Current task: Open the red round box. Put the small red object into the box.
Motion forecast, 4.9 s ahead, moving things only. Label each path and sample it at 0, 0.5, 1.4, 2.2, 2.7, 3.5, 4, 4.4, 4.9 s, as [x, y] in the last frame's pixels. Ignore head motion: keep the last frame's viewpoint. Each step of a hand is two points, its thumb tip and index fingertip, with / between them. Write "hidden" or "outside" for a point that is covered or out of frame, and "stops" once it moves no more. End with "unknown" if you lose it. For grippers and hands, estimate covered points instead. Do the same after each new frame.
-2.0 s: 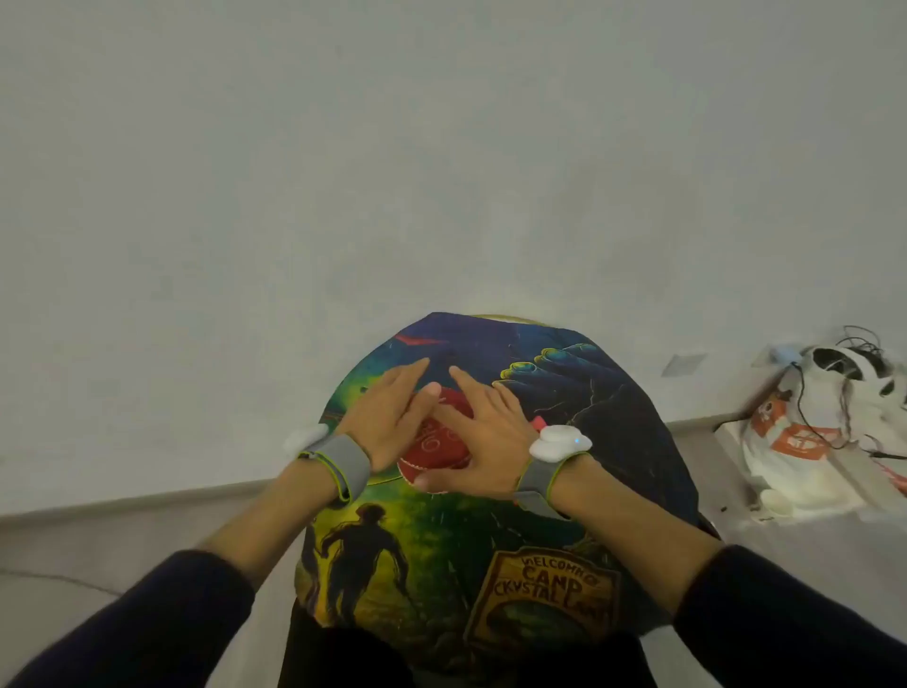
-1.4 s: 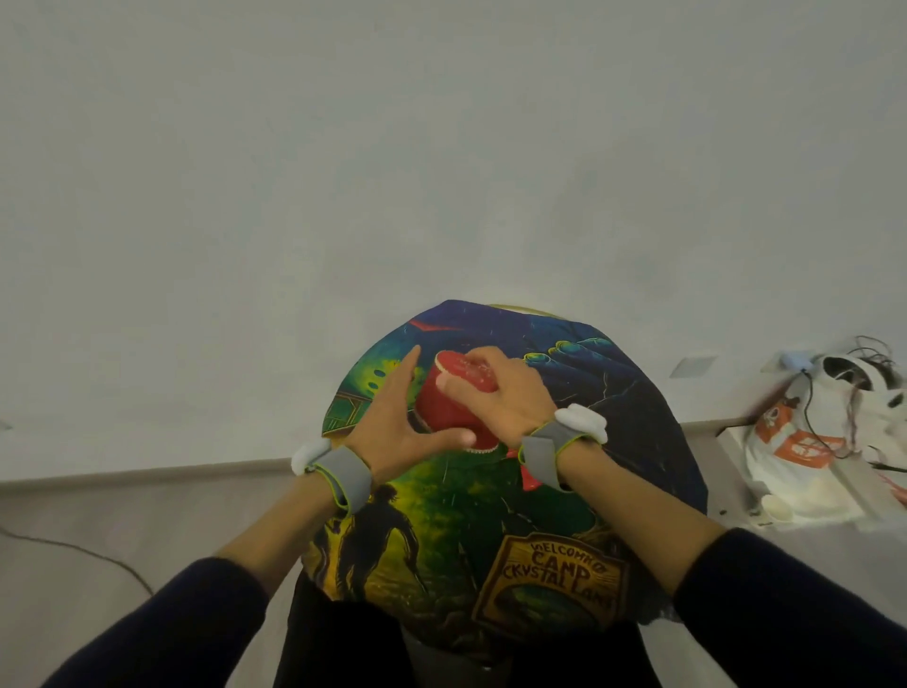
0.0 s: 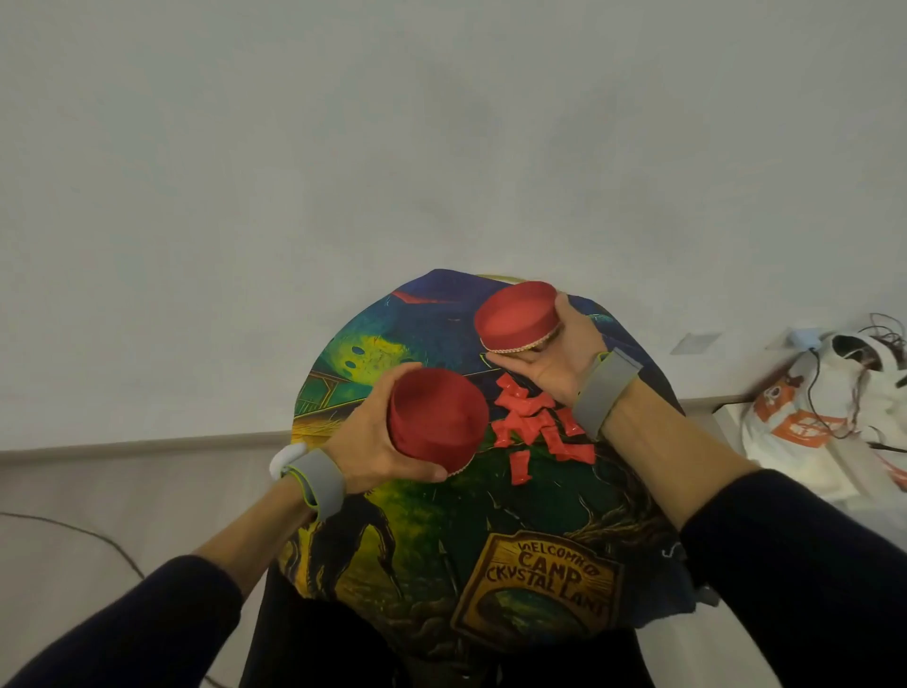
red round lid with gold lettering: [517, 318] [486, 341] stops
bunch of small red wrapped candies: [536, 424] [536, 424] [516, 425] [497, 387] [446, 421] stops
right hand: [552, 295]/[517, 314] [531, 338]/[525, 340] [504, 447]/[527, 430] [480, 365]/[502, 392] [450, 419]/[443, 384] [497, 449]/[508, 438] [504, 437]/[524, 447] [503, 338]/[504, 380] [489, 375]/[471, 364]

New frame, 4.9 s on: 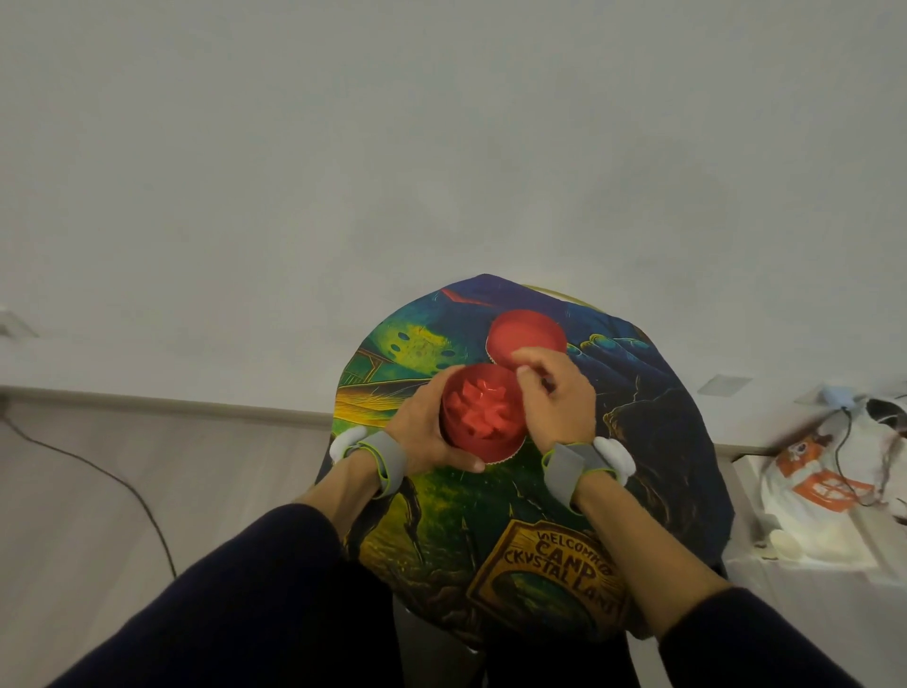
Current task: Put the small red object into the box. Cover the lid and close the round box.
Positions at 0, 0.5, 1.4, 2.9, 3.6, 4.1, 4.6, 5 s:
red round lid with gold lettering: [526, 339] [526, 339] [526, 339] [518, 337] [492, 381] [486, 396] [484, 398] [488, 385]
left hand: [483, 471]/[465, 373] [483, 472]/[466, 374] [487, 473]/[469, 376] [493, 470]/[470, 372] [494, 468]/[466, 373] [495, 469]/[468, 371] [494, 470]/[472, 367] [481, 462]/[465, 352]
right hand: [529, 371]/[514, 358] [538, 431]/[528, 400] [560, 390]/[554, 391] [548, 368]/[550, 296] [464, 409]/[507, 357] [461, 437]/[495, 362] [457, 441]/[489, 368] [461, 421]/[494, 352]

